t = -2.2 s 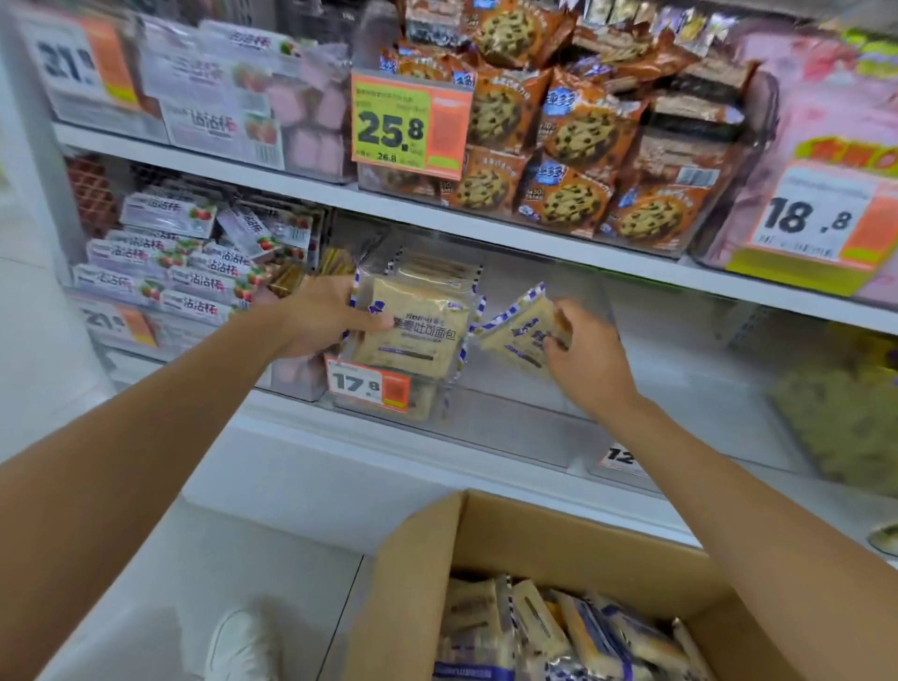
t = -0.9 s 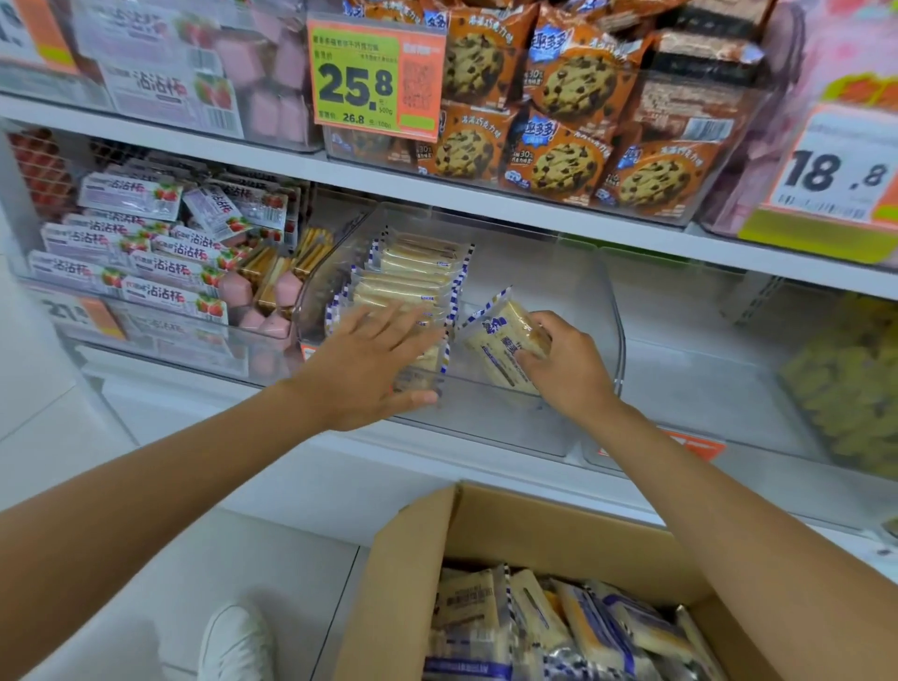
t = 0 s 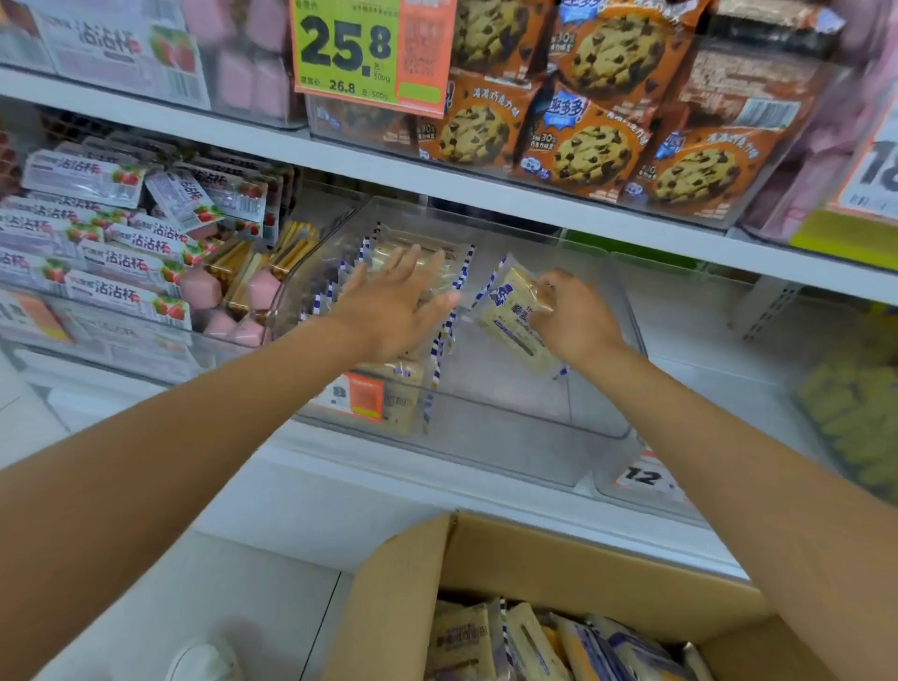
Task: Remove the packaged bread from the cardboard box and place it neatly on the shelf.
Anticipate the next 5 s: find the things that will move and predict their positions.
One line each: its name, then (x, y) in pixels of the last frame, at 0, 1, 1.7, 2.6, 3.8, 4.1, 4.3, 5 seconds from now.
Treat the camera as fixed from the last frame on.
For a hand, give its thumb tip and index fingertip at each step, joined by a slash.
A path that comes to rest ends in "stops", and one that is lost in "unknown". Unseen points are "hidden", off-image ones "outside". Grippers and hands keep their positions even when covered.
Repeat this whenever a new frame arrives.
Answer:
packaged bread slice: (519, 316) (504, 303) (487, 337) (501, 299) (520, 309) stops
packaged bread slice: hidden hidden hidden hidden outside outside (642, 676) outside
left hand: (455, 295)/(440, 249) (447, 301)/(435, 268) (444, 302)/(440, 276) (445, 302)/(440, 272) (529, 565)/(528, 561) (534, 633)/(537, 622) (528, 649)/(530, 634) outside
right hand: (536, 316)/(533, 299) (498, 319)/(496, 288) (491, 363)/(502, 342) (520, 280)/(516, 267) (625, 580)/(615, 557) outside/(670, 679) outside/(633, 654) (670, 652)/(638, 629)

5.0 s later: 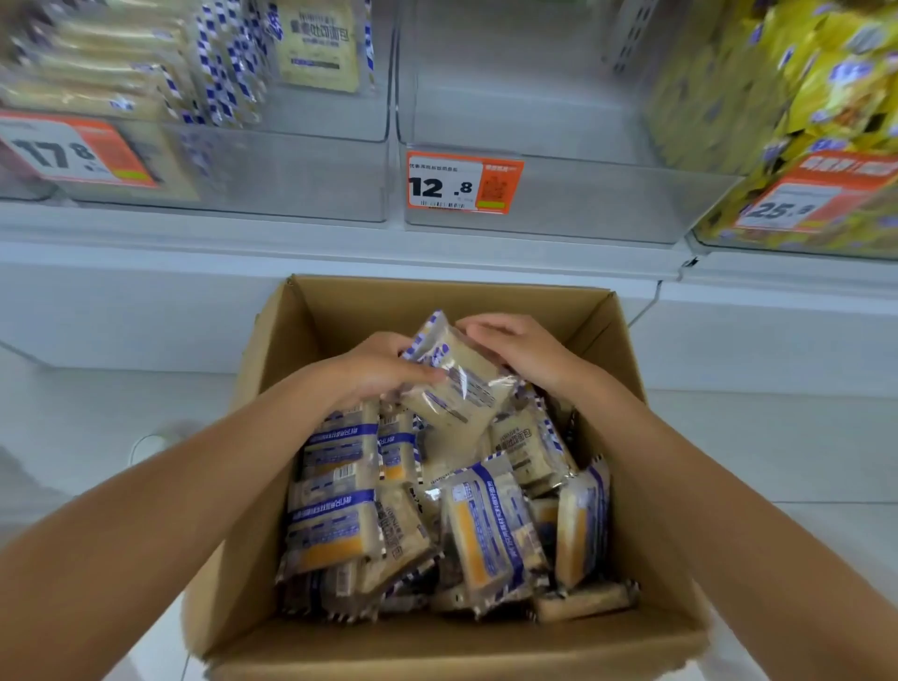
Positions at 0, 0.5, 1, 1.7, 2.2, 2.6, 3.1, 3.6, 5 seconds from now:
packaged bread slice: (456, 379) (369, 356) (373, 334) outside (280, 4) (284, 2) outside outside hidden
packaged bread slice: hidden (469, 359) (437, 322) outside (317, 70) (317, 63) (293, 51) stops
left hand: (449, 379)/(440, 368) (367, 355)/(363, 342) (407, 328)/(413, 325) (152, 107)/outside (196, 39)/(200, 9) (192, 37)/(194, 2) (194, 34)/(195, 9) (323, 228)/(330, 217) (436, 369)/(430, 358)
right hand: (470, 333)/(454, 327) (479, 359)/(477, 359) (474, 301)/(460, 307) (272, 48)/outside (318, 97)/(323, 9) (314, 76)/outside (292, 71)/outside (411, 241)/(401, 228) (453, 310)/(445, 308)

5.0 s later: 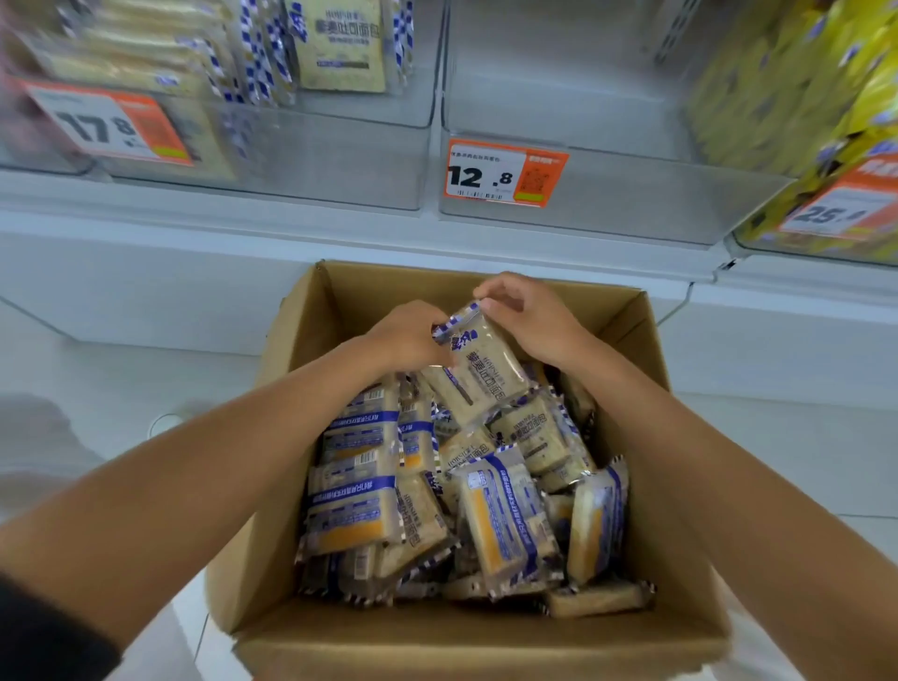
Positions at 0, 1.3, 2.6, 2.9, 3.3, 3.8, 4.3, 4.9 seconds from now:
packaged bread slice: (474, 368) (393, 289) (356, 21) (355, 22) (325, 22) (342, 11) stops
packaged bread slice: hidden (430, 308) (334, 65) (334, 63) (308, 53) (321, 64) stops
packaged bread slice: hidden hidden hidden hidden hidden (531, 438) (530, 390) (404, 367)
left hand: (461, 362)/(455, 351) (422, 303)/(417, 284) (216, 20)/outside (214, 20)/outside (208, 19)/outside (361, 262)/(370, 248) (418, 367)/(422, 355) (406, 365)/(401, 358)
right hand: (482, 303)/(473, 301) (435, 298)/(467, 213) (310, 93)/outside (326, 106)/outside (316, 64)/outside (480, 330)/(470, 318) (545, 373)/(549, 362) (491, 485)/(491, 444)

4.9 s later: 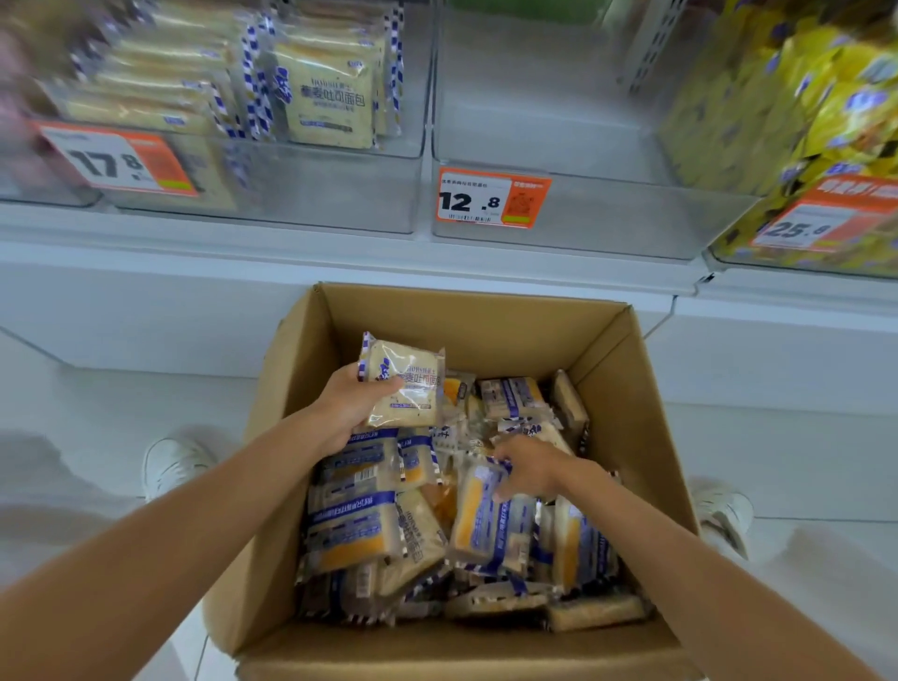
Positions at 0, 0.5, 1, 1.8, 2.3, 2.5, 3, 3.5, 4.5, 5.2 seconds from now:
packaged bread slice: (403, 383) (412, 359) (361, 296) (317, 58) (314, 61) (311, 66) (307, 57) (328, 66) hidden hidden
packaged bread slice: (491, 513) (441, 363) (414, 299) (325, 97) (323, 106) (319, 110) (315, 103) (321, 108) stops
packaged bread slice: hidden hidden hidden hidden hidden hidden hidden hidden (421, 361) (404, 353)
left hand: (404, 382)/(399, 375) (452, 328)/(448, 347) (389, 309)/(405, 304) (291, 118)/(278, 82) (284, 97)/(293, 36) (279, 102)/(293, 42) (278, 71)/(277, 45) (378, 352)/(384, 338) (418, 357)/(409, 345) (388, 351)/(381, 344)
right hand: (491, 499)/(490, 458) (463, 317)/(433, 337) (428, 312)/(464, 217) (331, 131)/(384, 94) (352, 132)/(351, 38) (349, 134)/(343, 63) (317, 102)/(324, 38) (469, 379)/(466, 358) (480, 345)/(483, 331) (477, 355)/(471, 358)

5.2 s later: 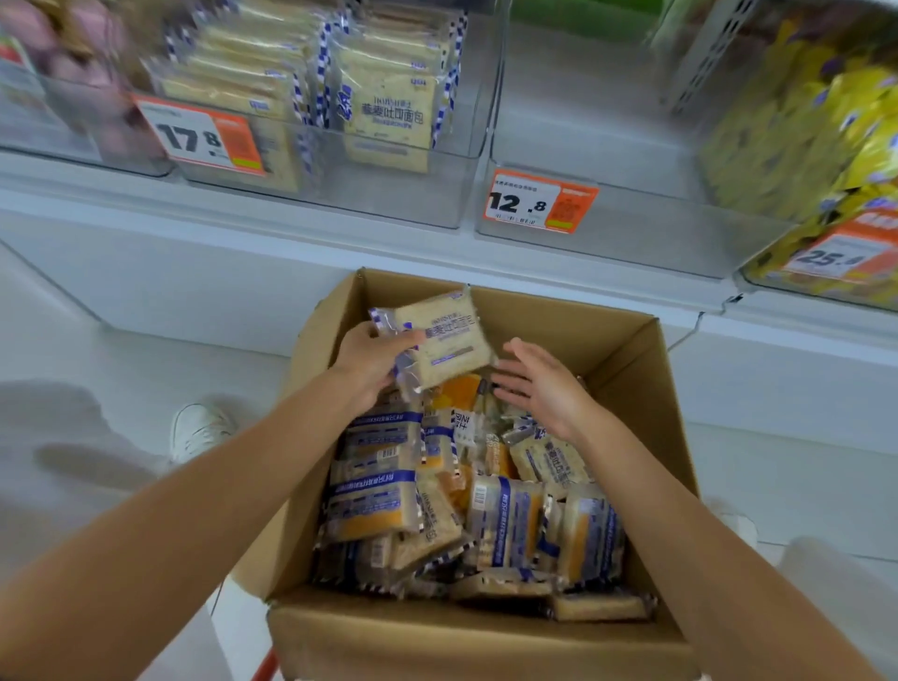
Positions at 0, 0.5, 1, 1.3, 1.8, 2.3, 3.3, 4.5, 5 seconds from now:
packaged bread slice: (438, 341) (418, 346) (459, 316) (447, 297) (402, 245) outside (381, 83) (390, 92) hidden
packaged bread slice: (553, 463) (471, 419) (496, 364) (494, 341) (451, 223) (390, 3) (374, 118) (379, 126) (379, 126)
packaged bread slice: hidden hidden hidden hidden (530, 399) (530, 399) (530, 399) (523, 401) (518, 369)
left hand: (424, 338)/(416, 331) (414, 339)/(417, 333) (484, 334)/(486, 331) (476, 304)/(479, 305) (434, 232)/(448, 239) (356, 35)/outside (349, 123)/(380, 42) (425, 378)/(432, 371) (465, 360)/(439, 346)
right hand: (506, 351)/(499, 354) (490, 394)/(491, 401) (512, 350)/(498, 316) (499, 346)/(511, 238) (463, 209)/(504, 234) (405, 66)/(450, 36) (395, 153)/(403, 64) (522, 420)/(530, 397) (560, 342)/(552, 366)

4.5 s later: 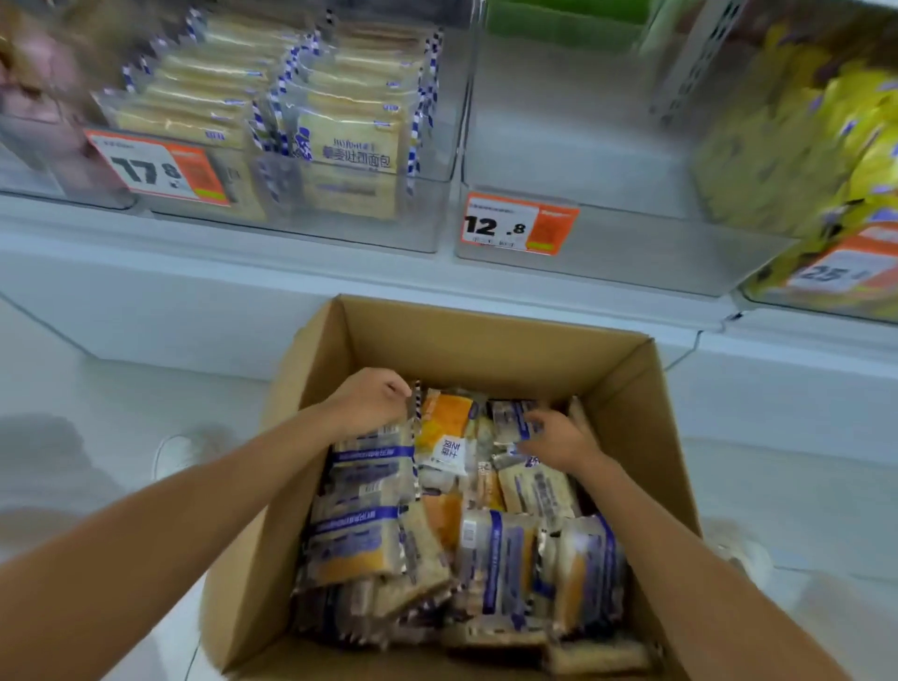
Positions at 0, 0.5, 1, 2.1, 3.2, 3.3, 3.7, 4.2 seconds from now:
packaged bread slice: (516, 424) (508, 392) (488, 440) (426, 366) (340, 140) (338, 150) stops
packaged bread slice: hidden hidden hidden (489, 391) (354, 183) (348, 193) (347, 201) (342, 194)
left hand: (407, 407)/(415, 399) (448, 388)/(423, 372) (495, 441)/(483, 397) (443, 339)/(439, 349) (328, 127)/(329, 107) (314, 141)/(323, 100) (302, 119)/(315, 100) (393, 370)/(398, 363)
right hand: (514, 447)/(523, 420) (549, 366)/(542, 392) (491, 409)/(489, 375) (501, 379)/(493, 347) (345, 115)/(354, 85) (332, 136)/(347, 111) (348, 129)/(370, 95) (497, 419)/(489, 409)

